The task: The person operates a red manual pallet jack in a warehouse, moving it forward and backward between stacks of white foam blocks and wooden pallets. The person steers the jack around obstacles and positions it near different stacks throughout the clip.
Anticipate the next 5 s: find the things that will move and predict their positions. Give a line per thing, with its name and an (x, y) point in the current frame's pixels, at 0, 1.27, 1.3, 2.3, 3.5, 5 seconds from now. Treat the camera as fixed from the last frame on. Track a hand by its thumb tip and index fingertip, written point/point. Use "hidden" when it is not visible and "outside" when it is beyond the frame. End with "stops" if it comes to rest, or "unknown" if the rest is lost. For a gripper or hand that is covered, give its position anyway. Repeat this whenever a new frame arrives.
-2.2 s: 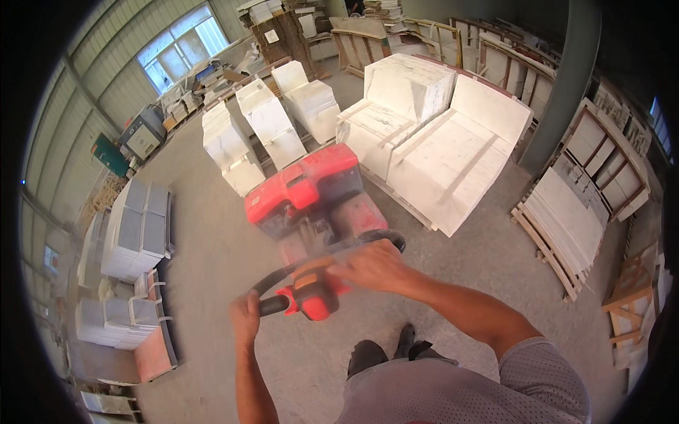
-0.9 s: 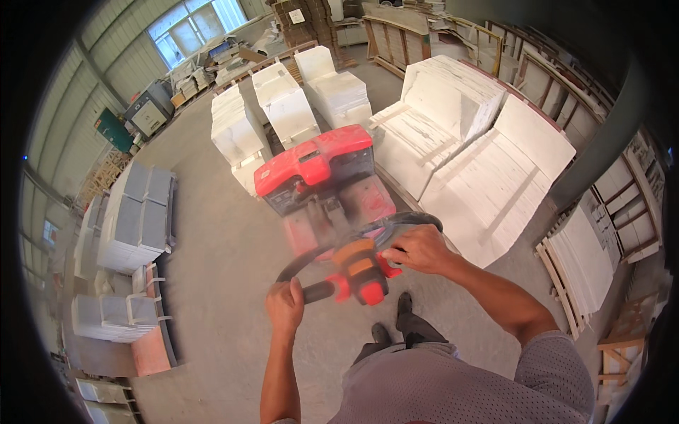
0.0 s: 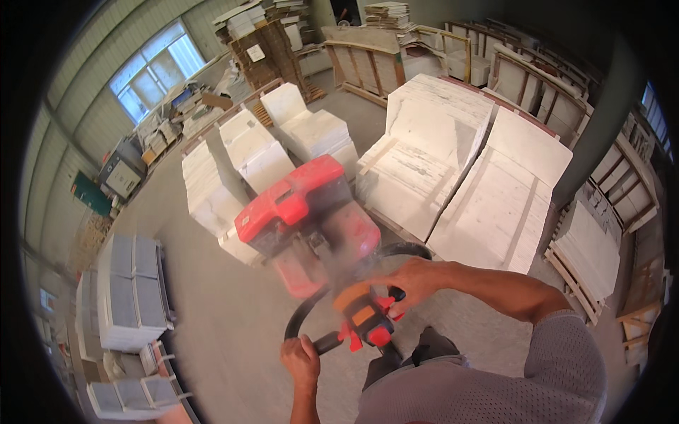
red pallet jack: (308, 228) (324, 208) (323, 208) (314, 205) (303, 207) (287, 225)
left hand: (302, 336)/(307, 349) (299, 328)/(300, 347) (299, 328)/(300, 347) (301, 321)/(303, 342) (319, 342)/(300, 342) (342, 348)/(325, 346)
right hand: (392, 316)/(368, 284) (382, 314)/(356, 289) (381, 313)/(355, 287) (380, 307)/(356, 284) (369, 290)/(382, 275) (396, 304)/(395, 286)

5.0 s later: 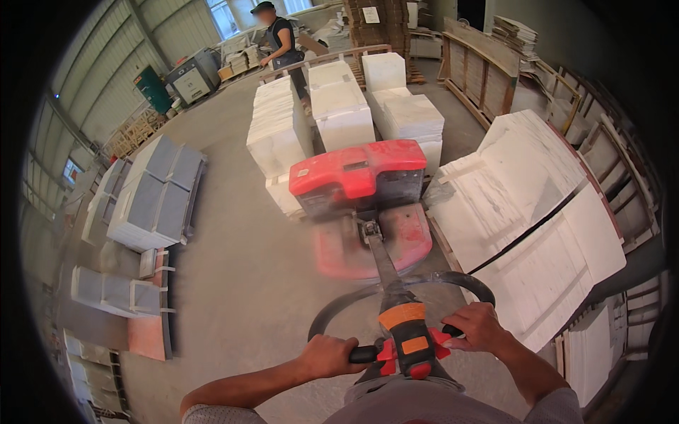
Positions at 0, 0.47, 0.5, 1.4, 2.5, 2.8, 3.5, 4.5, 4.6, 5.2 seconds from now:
red pallet jack: (366, 212) (378, 214) (379, 212) (351, 230) (351, 285) (351, 281) (401, 333) (328, 189) (360, 149) (385, 128)
pallet rack with three stacks of white slabs: (342, 111) (342, 111) (342, 111) (342, 111) (325, 196) (323, 202) (338, 299) (304, 141) (343, 110) (373, 91)
left hand: (366, 364)/(348, 353) (385, 370)/(365, 359) (388, 371)/(368, 359) (401, 376)/(384, 367) (393, 350)/(386, 359) (395, 335)/(391, 333) (433, 341)/(426, 349) (349, 264)/(348, 273) (365, 210)/(362, 217) (342, 164)/(337, 168)
right hand: (442, 345)/(449, 326) (453, 338)/(462, 324) (454, 336)/(463, 323) (462, 334)/(470, 331) (467, 357)/(465, 338) (471, 334)/(463, 318) (461, 372)/(460, 357) (409, 258)/(410, 248) (415, 215)/(417, 209) (371, 196)/(382, 191)

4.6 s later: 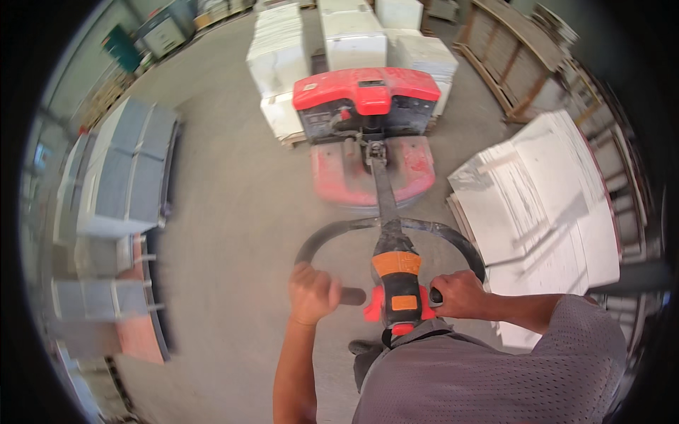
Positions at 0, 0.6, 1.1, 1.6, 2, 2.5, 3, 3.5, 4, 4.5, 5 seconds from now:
red pallet jack: (373, 136) (445, 100) (441, 88) (460, 89) (458, 110) (431, 120) (399, 129) (403, 135) (378, 175) (365, 149) (370, 142)
pallet rack with three stacks of white slabs: (355, 45) (446, 30) (441, 22) (456, 17) (464, 34) (453, 37) (444, 42) (445, 48) (436, 66) (428, 56) (450, 61)
left hand: (334, 278)/(323, 289) (342, 146)/(332, 151) (343, 124)/(332, 127) (357, 106)/(347, 111) (354, 113)/(345, 117) (303, 103)/(293, 111) (271, 125)/(265, 135) (278, 154)/(275, 166) (269, 212)/(265, 223) (252, 197)/(254, 200) (245, 178)/(247, 189)
right hand: (429, 305)/(439, 291) (372, 229)/(396, 223) (363, 198)/(382, 201) (379, 183)/(393, 186) (361, 179)/(374, 185) (295, 170)/(309, 174) (268, 198)/(282, 200) (297, 229)/(309, 228) (303, 293)/(320, 286) (286, 275)/(301, 266) (281, 259)/(297, 252)

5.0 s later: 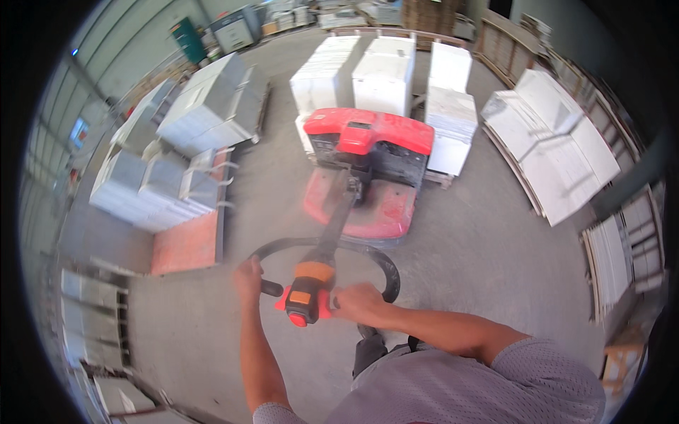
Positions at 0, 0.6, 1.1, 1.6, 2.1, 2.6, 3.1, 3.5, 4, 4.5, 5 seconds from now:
red pallet jack: (359, 172) (381, 192) (373, 246) (393, 299) (419, 344) (415, 362) (432, 402) outside outside outside outside
pallet rack with three stacks of white slabs: (384, 79) (415, 92) (409, 125) (436, 172) (475, 228) (452, 246) (468, 310) (525, 385) outside outside outside
left hand: (253, 258)/(258, 270) (283, 322)/(291, 334) (295, 363)/(303, 372) (323, 423)/outside outside outside outside outside outside outside outside
right hand: (334, 313)/(344, 300) (393, 358)/(397, 344) (407, 384)/(408, 368) outside/(433, 410) (472, 418)/(475, 399) outside outside outside outside outside outside

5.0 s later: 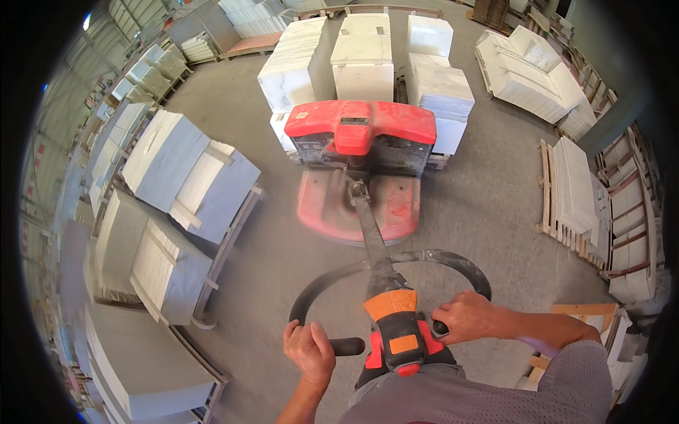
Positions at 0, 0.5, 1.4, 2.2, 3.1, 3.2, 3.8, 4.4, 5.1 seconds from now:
red pallet jack: (358, 175) (362, 212) (364, 229) (369, 234) (374, 222) (375, 221) (388, 190) (423, 176) (468, 131)
pallet rack with three stacks of white slabs: (363, 61) (368, 88) (367, 99) (375, 101) (375, 91) (378, 90) (378, 68) (396, 64) (407, 36)
left hand: (313, 324)/(320, 339) (297, 364)/(308, 378) (285, 371)/(294, 383) (246, 351)/(250, 345) (194, 265)/(203, 264) (195, 259)/(204, 259) (203, 203)/(207, 206) (255, 165)/(252, 167) (397, 102)/(381, 121)
right hand: (438, 338)/(443, 320) (425, 386)/(436, 363) (401, 407)/(417, 381) (357, 405)/(385, 408) (252, 362)/(275, 381) (250, 360)/(272, 379) (222, 302)/(236, 323) (276, 259)/(284, 290) (463, 171)/(465, 192)

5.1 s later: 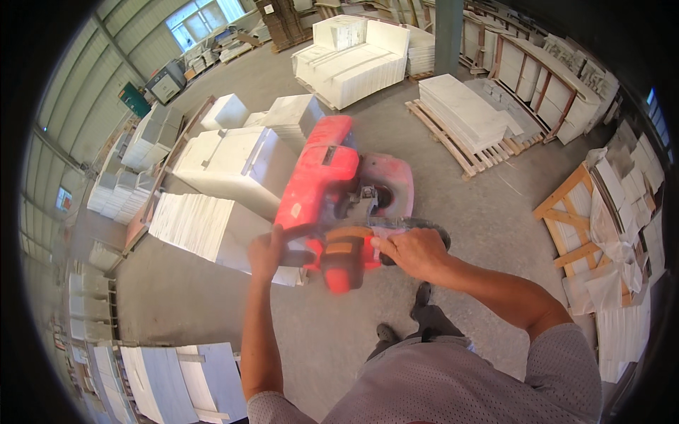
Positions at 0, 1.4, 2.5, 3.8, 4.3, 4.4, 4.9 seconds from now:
red pallet jack: (350, 196) (336, 142) (320, 143) (295, 175) (320, 155) (321, 154) (307, 152)
pallet rack with three stacks of white slabs: (233, 164) (239, 137) (233, 139) (216, 155) (235, 146) (235, 149) (223, 156)
left hand: (277, 225)/(281, 248) (355, 180)/(346, 198) (276, 252)/(275, 258) (345, 325)/(349, 333) (361, 261)/(364, 268) (361, 251)/(365, 257) (320, 254)/(322, 260)
right hand: (375, 245)/(392, 251) (416, 146)/(425, 148) (377, 192)/(395, 191) (420, 192)/(425, 193) (419, 156)/(425, 155) (419, 152)/(424, 154) (392, 167)/(409, 170)

